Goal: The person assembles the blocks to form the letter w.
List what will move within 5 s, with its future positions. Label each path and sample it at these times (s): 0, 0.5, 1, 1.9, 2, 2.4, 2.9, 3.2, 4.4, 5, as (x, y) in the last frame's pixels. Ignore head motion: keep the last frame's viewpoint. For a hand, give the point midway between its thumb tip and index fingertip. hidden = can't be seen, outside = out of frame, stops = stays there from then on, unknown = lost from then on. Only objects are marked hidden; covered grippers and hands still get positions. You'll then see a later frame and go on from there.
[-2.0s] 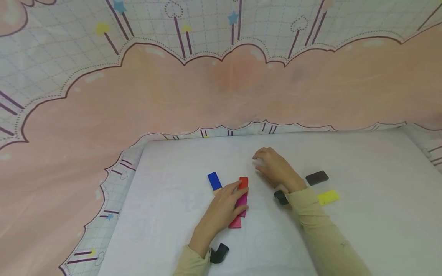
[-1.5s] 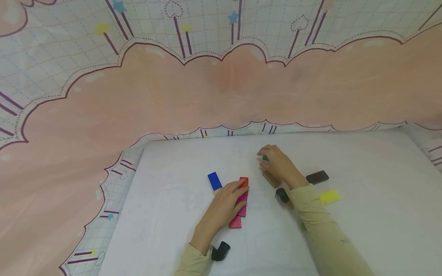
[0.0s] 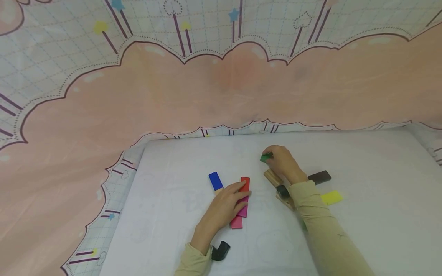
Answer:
small dark green square block: (266, 158) (260, 162) (255, 167) (252, 174) stops
right hand: (261, 157) (255, 162) (249, 167) (246, 174) (246, 174) (245, 175) (245, 176) (246, 173) (260, 175) (265, 177)

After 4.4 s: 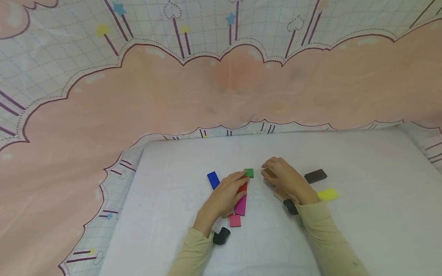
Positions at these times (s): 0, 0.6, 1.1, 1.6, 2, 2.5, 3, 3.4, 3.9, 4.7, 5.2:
striped brown wooden block: (269, 176) (270, 177) (269, 177) (269, 178) (267, 179) (264, 182) (260, 183) (258, 183) (258, 183) (261, 185) (261, 185)
right hand: (258, 173) (263, 175) (263, 176) (262, 176) (261, 179) (257, 182) (253, 183) (252, 183) (252, 183) (261, 185) (267, 188)

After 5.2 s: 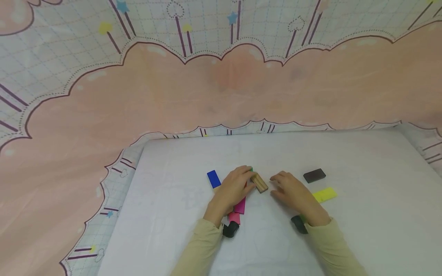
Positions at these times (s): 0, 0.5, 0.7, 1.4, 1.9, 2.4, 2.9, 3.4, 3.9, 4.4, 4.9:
pale wooden block: hidden (278, 192) (278, 192) (278, 192) (275, 193) (273, 194) (270, 194) (268, 194) (268, 194) (270, 198) (274, 201)
right hand: (267, 187) (271, 190) (271, 191) (271, 193) (269, 194) (266, 194) (263, 194) (261, 194) (261, 192) (266, 192) (273, 196)

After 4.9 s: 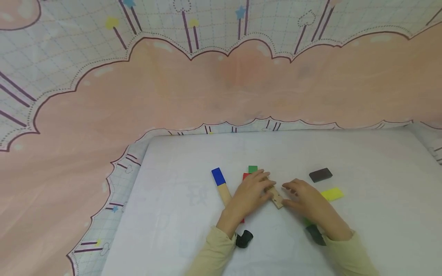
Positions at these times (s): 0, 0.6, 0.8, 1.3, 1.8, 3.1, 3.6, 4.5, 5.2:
small light green square block: (307, 222) (307, 222) (307, 222) (307, 222) (311, 223) (308, 219) (302, 215) (292, 213) (288, 212)
left hand: (269, 189) (273, 195) (274, 196) (275, 199) (274, 200) unknown
right hand: (278, 195) (285, 202) (287, 204) (291, 207) (295, 212) (296, 219) (292, 217) (284, 213) (280, 212)

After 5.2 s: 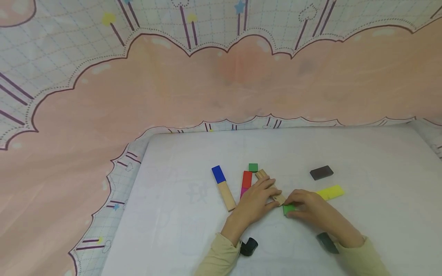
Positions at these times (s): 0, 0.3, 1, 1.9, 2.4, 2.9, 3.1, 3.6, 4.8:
long yellow block: (330, 192) (330, 192) (330, 192) (326, 194) (326, 194) (321, 193) (319, 193) (312, 193) (301, 193)
left hand: (275, 198) (275, 198) (283, 204) (285, 210) unknown
right hand: (281, 210) (282, 208) (304, 195) (319, 195) (318, 196) (312, 195) (309, 195) (304, 195) (293, 196)

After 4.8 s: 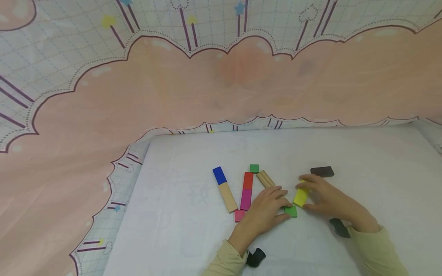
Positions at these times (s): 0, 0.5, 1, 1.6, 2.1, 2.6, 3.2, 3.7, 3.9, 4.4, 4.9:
dark brown block: (323, 172) (323, 172) (323, 172) (323, 172) (323, 172) (321, 172) (321, 172) (319, 171) (318, 172) (316, 171) (311, 170)
right hand: (294, 198) (294, 200) (293, 201) (296, 190) (305, 179) (312, 174) (312, 173) (309, 172) (309, 172) (309, 171) (304, 171)

